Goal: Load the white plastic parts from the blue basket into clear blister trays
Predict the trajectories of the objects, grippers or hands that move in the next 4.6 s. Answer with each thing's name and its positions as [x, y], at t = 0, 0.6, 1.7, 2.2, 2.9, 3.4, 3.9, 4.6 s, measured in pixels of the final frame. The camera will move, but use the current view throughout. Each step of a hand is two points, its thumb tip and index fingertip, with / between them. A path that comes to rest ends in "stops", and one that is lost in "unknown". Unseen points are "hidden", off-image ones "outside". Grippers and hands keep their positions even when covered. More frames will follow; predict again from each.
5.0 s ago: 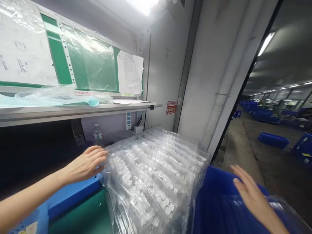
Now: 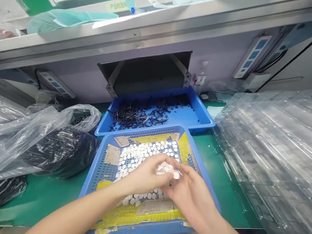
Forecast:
handful of white plastic parts: [168, 170] [172, 177] [167, 176] [165, 176] [161, 172] [162, 175] [176, 175] [172, 179]
left hand: [169, 173]/[173, 168] [176, 191]/[179, 167] [164, 159]/[166, 161] [163, 159]/[165, 159] [166, 159]/[171, 165] [168, 161]/[171, 166] [165, 170]/[172, 168] [171, 166]/[176, 169]
right hand: [179, 163]/[173, 159] [179, 161]/[168, 155] [177, 167]/[167, 158] [174, 168]/[167, 160] [169, 175]/[168, 168] [172, 174]/[165, 169] [186, 165]/[179, 170] [163, 177]/[160, 182]

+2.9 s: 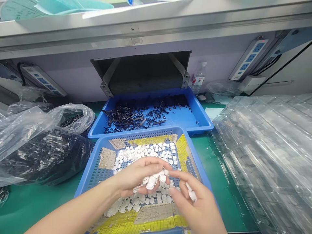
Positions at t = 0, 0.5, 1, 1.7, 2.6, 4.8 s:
handful of white plastic parts: [161, 181] [162, 184] [177, 184] [173, 187] [186, 189] outside
left hand: [166, 167]/[171, 172] [168, 169]/[171, 172] [165, 179]/[173, 175] [171, 175]/[176, 176] [163, 158]/[177, 179] unknown
right hand: [170, 184]/[168, 175] [173, 182]/[165, 176] [188, 173]/[180, 178] [163, 185]/[160, 190] [195, 178]/[185, 179] outside

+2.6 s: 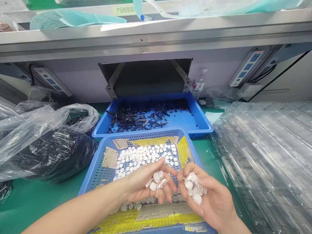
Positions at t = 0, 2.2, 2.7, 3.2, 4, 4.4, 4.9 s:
handful of white plastic parts: [188, 185] outside hidden hidden hidden hidden hidden
handful of white plastic parts: hidden hidden hidden [180, 180] [174, 185] [174, 187] [160, 176]
right hand: [196, 175]/[187, 176] outside unknown

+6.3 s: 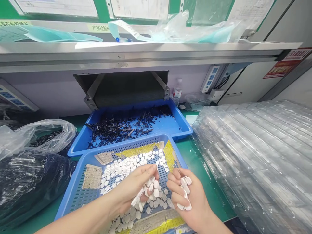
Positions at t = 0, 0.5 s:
handful of white plastic parts: [166, 190] [154, 188]
right hand: [178, 169]/[182, 179] [149, 188]/[157, 186]

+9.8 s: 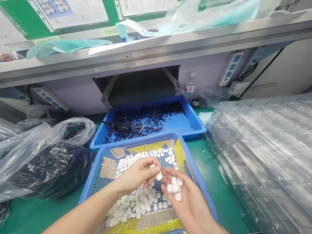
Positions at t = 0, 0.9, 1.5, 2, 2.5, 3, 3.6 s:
handful of white plastic parts: [175, 187] [168, 194] [183, 190] [185, 189] [181, 184] [176, 185] [184, 183]
left hand: [161, 166]/[159, 171] [161, 177]/[169, 181] [145, 198]/[145, 193] [182, 181]/[186, 186] [153, 178]/[156, 171] [157, 170]/[156, 172] [158, 180]/[158, 176]
right hand: [175, 170]/[169, 168] [166, 174]/[159, 178] [177, 170]/[183, 182] [177, 170]/[175, 171] [179, 171]/[177, 170] [175, 171]/[172, 170] [183, 171]/[183, 170]

